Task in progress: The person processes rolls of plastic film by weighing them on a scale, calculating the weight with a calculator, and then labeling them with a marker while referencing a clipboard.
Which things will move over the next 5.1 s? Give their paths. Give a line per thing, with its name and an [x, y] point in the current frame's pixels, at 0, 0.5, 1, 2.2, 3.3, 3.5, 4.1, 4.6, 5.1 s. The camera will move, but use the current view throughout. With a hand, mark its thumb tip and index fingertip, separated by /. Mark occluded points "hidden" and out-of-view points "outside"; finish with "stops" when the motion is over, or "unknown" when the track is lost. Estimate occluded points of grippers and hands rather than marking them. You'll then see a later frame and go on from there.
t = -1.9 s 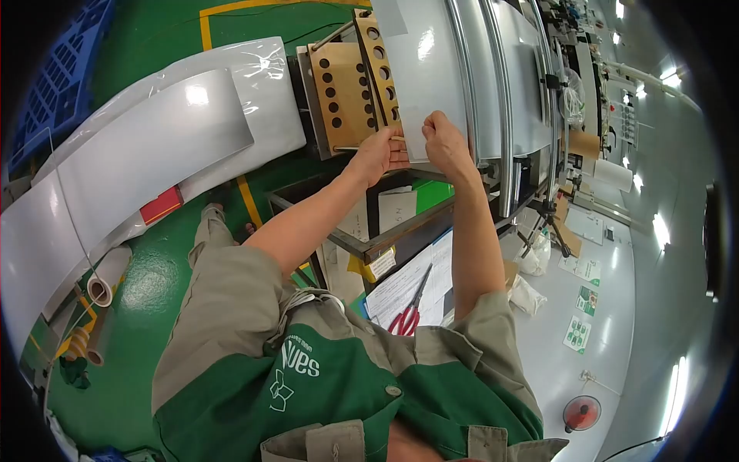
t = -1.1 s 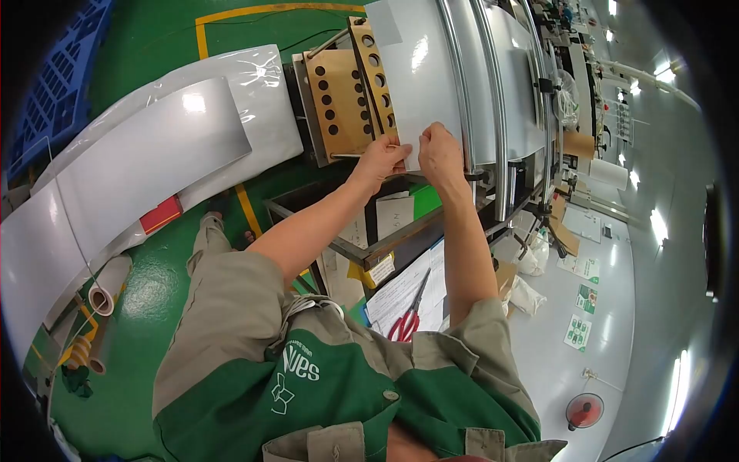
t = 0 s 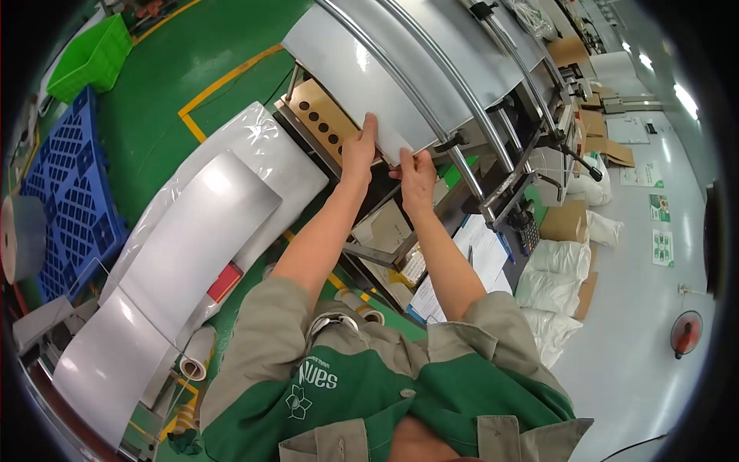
silver plastic film sheet: [372, 76] [380, 76] [384, 75] [401, 66] stops
left hand: [369, 114]/[381, 141] [363, 126]/[364, 134] [395, 164]/[402, 159] [397, 164]/[402, 161] [392, 152]/[400, 146] [398, 160]/[405, 156] [396, 165]/[402, 161] [395, 152]/[399, 149] [398, 163]/[400, 161]
right hand: [403, 148]/[402, 153] [402, 162]/[401, 152] [411, 164]/[403, 166] [411, 164]/[402, 166] [404, 168]/[399, 167] stops

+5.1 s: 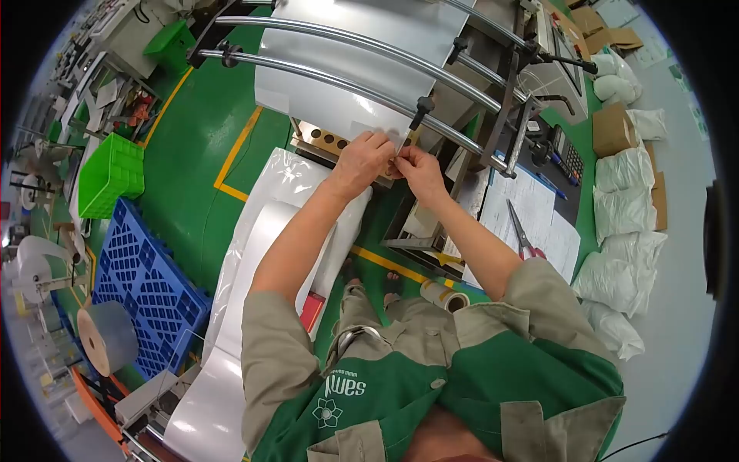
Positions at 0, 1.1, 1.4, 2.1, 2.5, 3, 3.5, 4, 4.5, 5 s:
white tape backing paper: hidden [377, 134] [374, 135] [304, 140] [273, 147] hidden hidden hidden hidden hidden
left hand: [388, 156]/[387, 154] [393, 152]/[393, 148] [385, 146]/[380, 137] [293, 142]/[294, 145] [255, 141]/[263, 137] [275, 96]/[272, 96] stops
right hand: [396, 157]/[392, 159] [397, 157]/[392, 157] [396, 157]/[393, 157] [407, 143]/[398, 142] [366, 117]/[354, 117] [321, 106]/[300, 102] stops

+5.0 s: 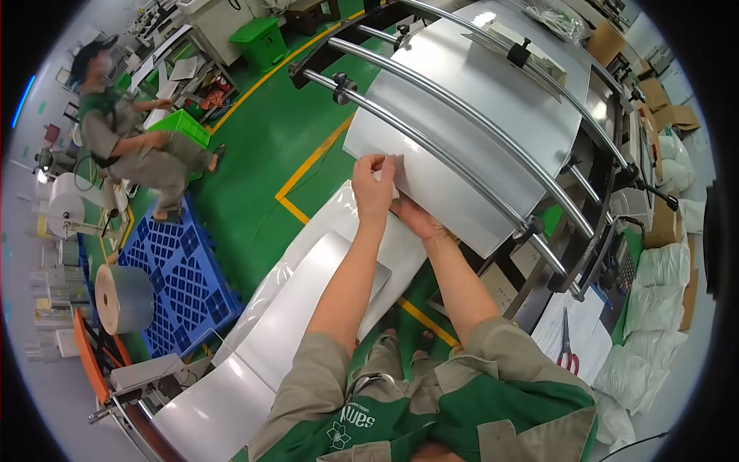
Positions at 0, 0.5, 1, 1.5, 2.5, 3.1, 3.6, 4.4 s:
silver plastic film sheet: [456, 150] [457, 145] [466, 132] stops
white tape backing paper: hidden [328, 142] [367, 273] [473, 422] [591, 409] [594, 284] [584, 254] hidden
left hand: [386, 159]/[383, 160] [308, 136]/[306, 139] [361, 259]/[363, 262] [474, 402]/[477, 400] [617, 396]/[617, 393] [608, 338]/[610, 328] [613, 328]/[604, 326] [615, 334]/[614, 327]
right hand: [428, 178]/[411, 165] [432, 181]/[411, 169] [362, 274]/[364, 260] [473, 431]/[481, 416] [591, 414]/[592, 407] [597, 287]/[594, 280] [587, 254]/[584, 247] [591, 308]/[592, 311]

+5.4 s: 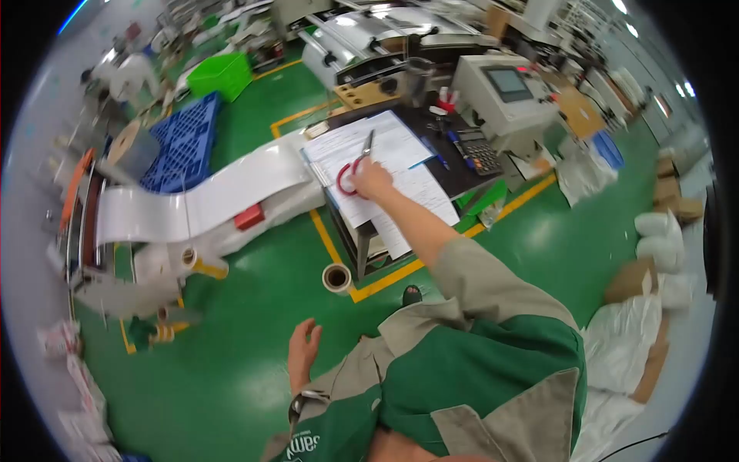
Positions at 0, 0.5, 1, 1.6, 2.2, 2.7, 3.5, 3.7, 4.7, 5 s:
red-handled scissors: [358, 165] [404, 154] [566, 204] [621, 169] [616, 122] [592, 82] [563, 58] [563, 58] [586, 152] [526, 173]
left hand: [319, 328]/[313, 321] [369, 252]/[367, 244] [538, 163]/[535, 154] [589, 95]/[584, 83] [580, 47]/[578, 35] [571, 41]/[567, 39] [562, 48]/[559, 49] [559, 46]/[557, 47] [613, 217]/[613, 225] [591, 259]/[591, 272]
right hand: [353, 176]/[366, 162] [417, 154]/[405, 142] [577, 210]/[566, 194] [634, 172]/[618, 161] [628, 125]/[613, 115] [602, 83]/[591, 78] [576, 59]/[564, 54] [575, 58]/[564, 55] [603, 158]/[595, 143] [552, 174]/[540, 159]

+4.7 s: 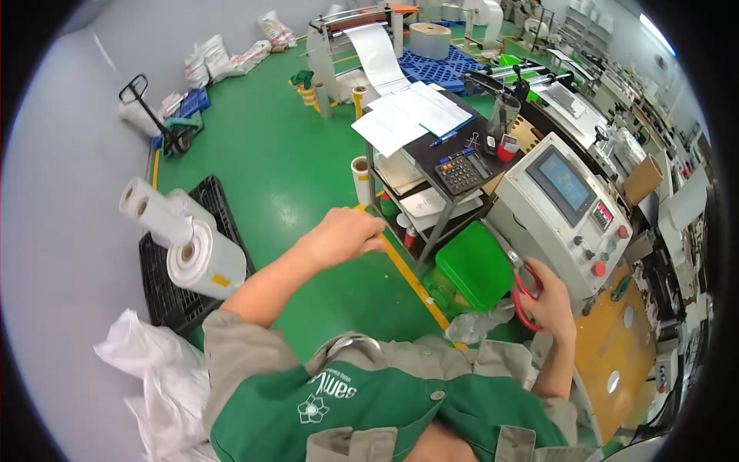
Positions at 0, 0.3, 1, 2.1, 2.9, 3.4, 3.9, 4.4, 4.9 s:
red-handled scissors: [520, 275] [433, 168] [425, 114] stops
clear adhesive tape strip: hidden hidden hidden [434, 73] [440, 87] [443, 92] [438, 79] [442, 77] [422, 43]
yellow tape with white label: hidden hidden [437, 89] [437, 89] [437, 90] [439, 98] [430, 79] [437, 75] [421, 37]
left hand: [384, 247]/[367, 237] [318, 174]/[303, 167] [305, 65]/[300, 62] [425, 79]/[429, 83] [436, 87]/[442, 86] [432, 94]/[431, 100] [423, 73]/[423, 76] [434, 62]/[433, 64] [409, 22]/[410, 21]
right hand: [519, 295]/[531, 259] [437, 183]/[443, 158] [306, 98]/[311, 104] [440, 58]/[441, 61] [445, 82]/[447, 83] [445, 84]/[447, 86] [445, 82]/[447, 85] [451, 86]/[452, 89] [433, 60]/[436, 61]

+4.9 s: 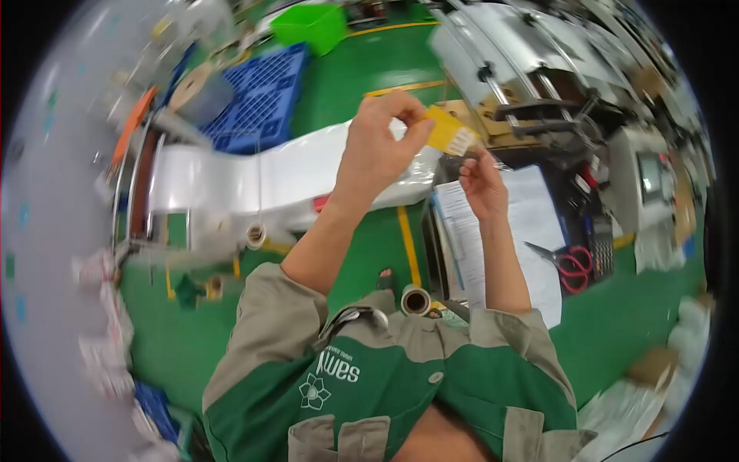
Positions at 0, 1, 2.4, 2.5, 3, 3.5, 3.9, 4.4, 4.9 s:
clear adhesive tape strip: [473, 151] [151, 385] hidden hidden hidden hidden hidden hidden hidden
yellow tape with white label: [450, 133] [136, 377] [100, 334] [99, 326] [87, 293] [86, 268] [92, 224] [117, 155] [125, 146]
left hand: [424, 124]/[414, 116] [130, 374]/[125, 375] [99, 335]/[97, 335] [98, 325]/[97, 324] [88, 293]/[86, 290] [86, 264]/[83, 254] [99, 232]/[102, 227] [112, 191]/[115, 189] [130, 186]/[135, 182]
right hand: [485, 157]/[476, 149] [236, 279]/[241, 281] [144, 264]/[147, 260] [142, 272]/[144, 267] [88, 291]/[87, 288] [86, 265]/[85, 265] [92, 221]/[92, 220] [116, 151]/[118, 152] [121, 145]/[120, 143]

